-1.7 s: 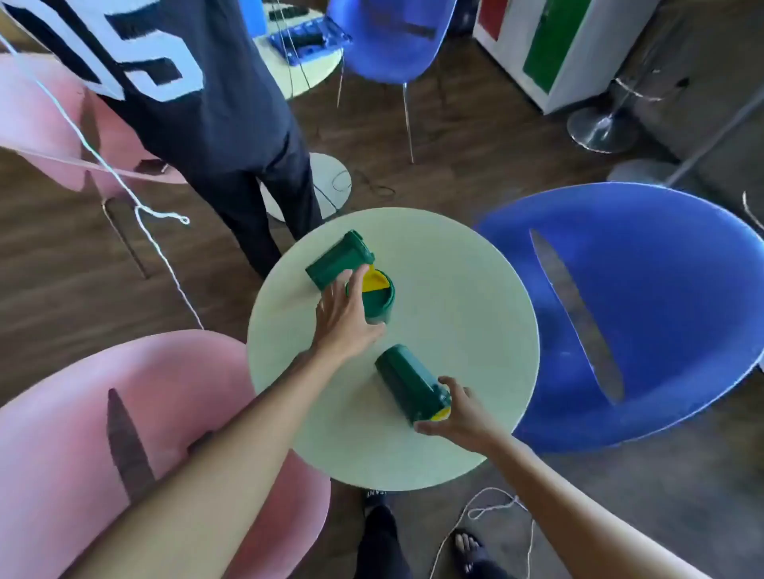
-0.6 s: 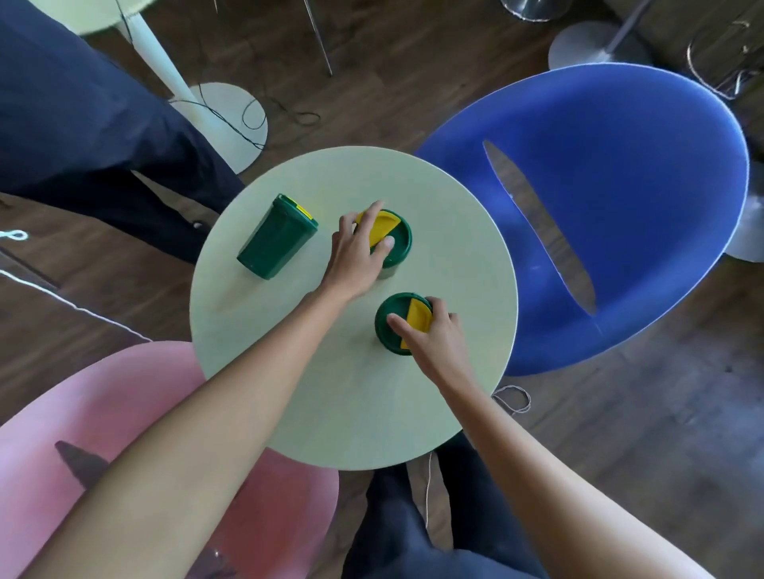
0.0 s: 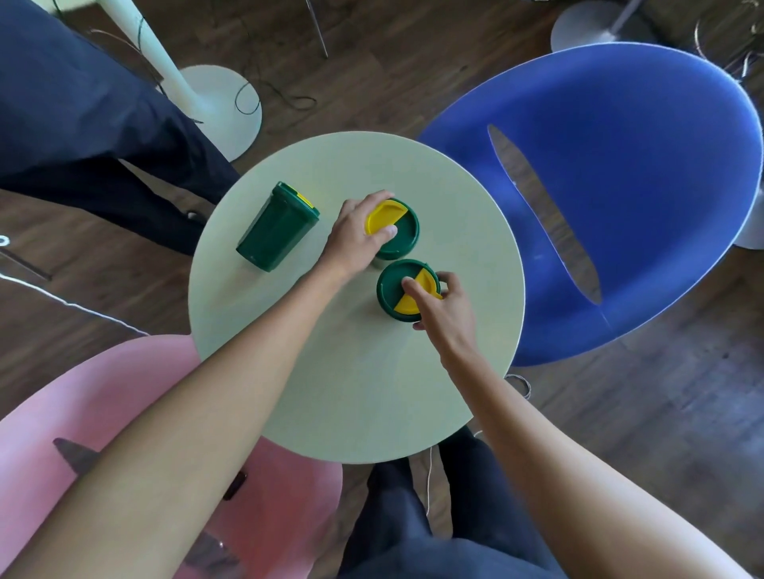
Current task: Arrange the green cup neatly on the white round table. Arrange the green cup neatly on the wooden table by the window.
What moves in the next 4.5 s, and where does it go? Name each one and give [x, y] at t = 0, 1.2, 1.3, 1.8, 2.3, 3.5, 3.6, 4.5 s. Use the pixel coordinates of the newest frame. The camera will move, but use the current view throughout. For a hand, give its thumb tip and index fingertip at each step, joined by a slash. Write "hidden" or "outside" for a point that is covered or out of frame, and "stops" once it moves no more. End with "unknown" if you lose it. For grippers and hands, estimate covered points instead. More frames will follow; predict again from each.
green cup with yellow lid: [408, 290] [402, 290] [402, 291] [402, 293] [403, 294] [468, 295] hidden hidden
green cup with yellow lid: [277, 227] [320, 270] [325, 273] [337, 269] [341, 272] [373, 275] [373, 275] hidden
left hand: [392, 229]/[392, 197] [348, 300]/[307, 274] [348, 294]/[306, 273] [343, 264]/[323, 241] [346, 266]/[321, 242] [707, 256]/[697, 263] outside outside
right hand: [405, 277]/[426, 277] [401, 275]/[425, 274] [401, 275]/[426, 273] [402, 276]/[426, 275] [402, 278]/[427, 277] [757, 315]/[749, 310] outside outside

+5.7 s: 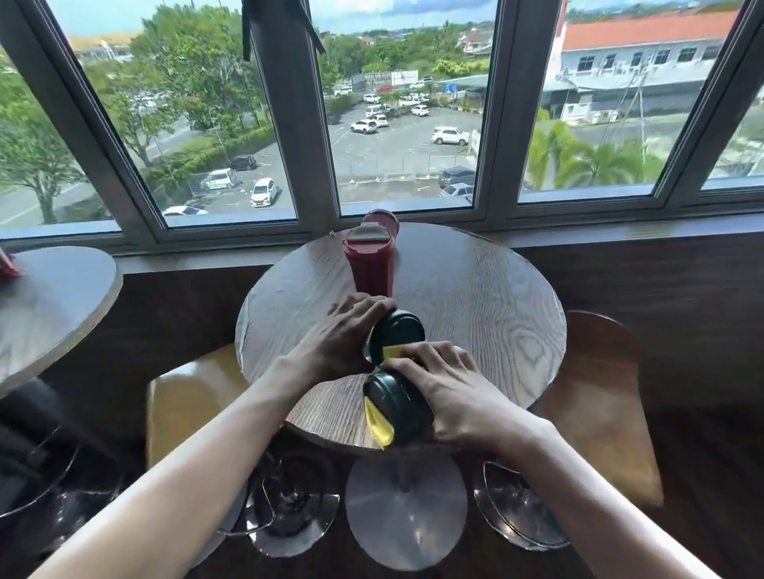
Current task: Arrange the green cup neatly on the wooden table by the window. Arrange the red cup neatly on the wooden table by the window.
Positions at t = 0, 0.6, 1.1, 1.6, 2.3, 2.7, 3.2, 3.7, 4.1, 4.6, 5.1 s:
dark green cup with yellow lid: [395, 335] [346, 318] [348, 314] [351, 308] [364, 296] stops
dark green cup with yellow lid: [403, 404] [398, 404] [415, 322] [411, 309] [424, 291] stops
red cup with white lid: [381, 221] [381, 221] [381, 221] [381, 221] [381, 221] [381, 221] [381, 221] [378, 225] [386, 219] [417, 230] [419, 234]
left hand: [390, 362]/[395, 307] [357, 349]/[347, 305] [354, 357]/[339, 319] [369, 350]/[343, 313] [381, 338]/[356, 300] [387, 336]/[359, 297] [338, 259]/[329, 250] [370, 245]/[365, 226] stops
right hand: [403, 430]/[379, 356] [395, 442]/[377, 358] [419, 363]/[412, 302] [393, 353]/[417, 304] [409, 331]/[432, 291] [410, 330]/[435, 291] [457, 241]/[452, 244] [377, 206]/[392, 215] [376, 215]/[394, 212] [402, 240]/[421, 229] [415, 229]/[416, 224]

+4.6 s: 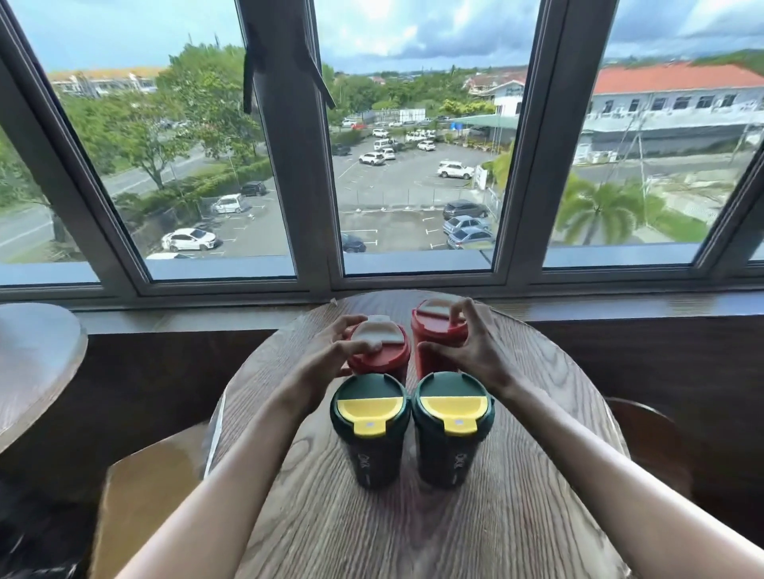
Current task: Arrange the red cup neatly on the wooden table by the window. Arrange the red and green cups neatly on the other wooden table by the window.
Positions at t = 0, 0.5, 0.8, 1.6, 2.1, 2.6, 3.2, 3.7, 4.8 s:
red cup with white lid: [378, 351] [376, 350] [375, 349] [336, 377] hidden hidden hidden hidden hidden
red cup with white lid: [439, 333] [443, 343] [443, 348] [425, 366] hidden hidden hidden hidden hidden
left hand: [378, 349]/[376, 321] [379, 347]/[376, 320] [379, 348]/[376, 319] [166, 360]/[174, 360] outside outside outside outside outside
right hand: [420, 343]/[442, 322] [437, 332]/[436, 318] [439, 342]/[439, 330] [253, 299]/[253, 298] outside outside outside outside outside

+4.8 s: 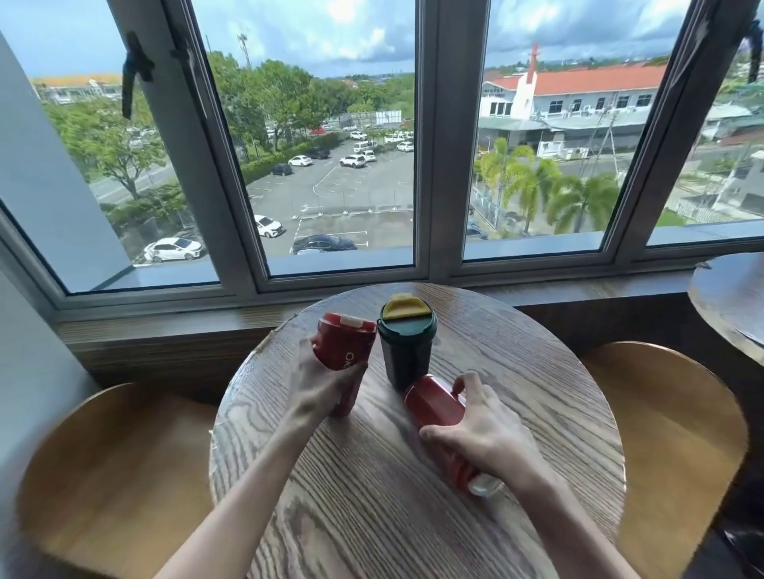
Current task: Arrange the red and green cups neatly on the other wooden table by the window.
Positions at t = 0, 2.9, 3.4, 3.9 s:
red cup with white lid: [451, 432] hidden hidden [452, 374]
red cup with white lid: [341, 358] [349, 379] [364, 381] [379, 383]
left hand: [367, 368]/[334, 350] [382, 416]/[348, 381] unknown

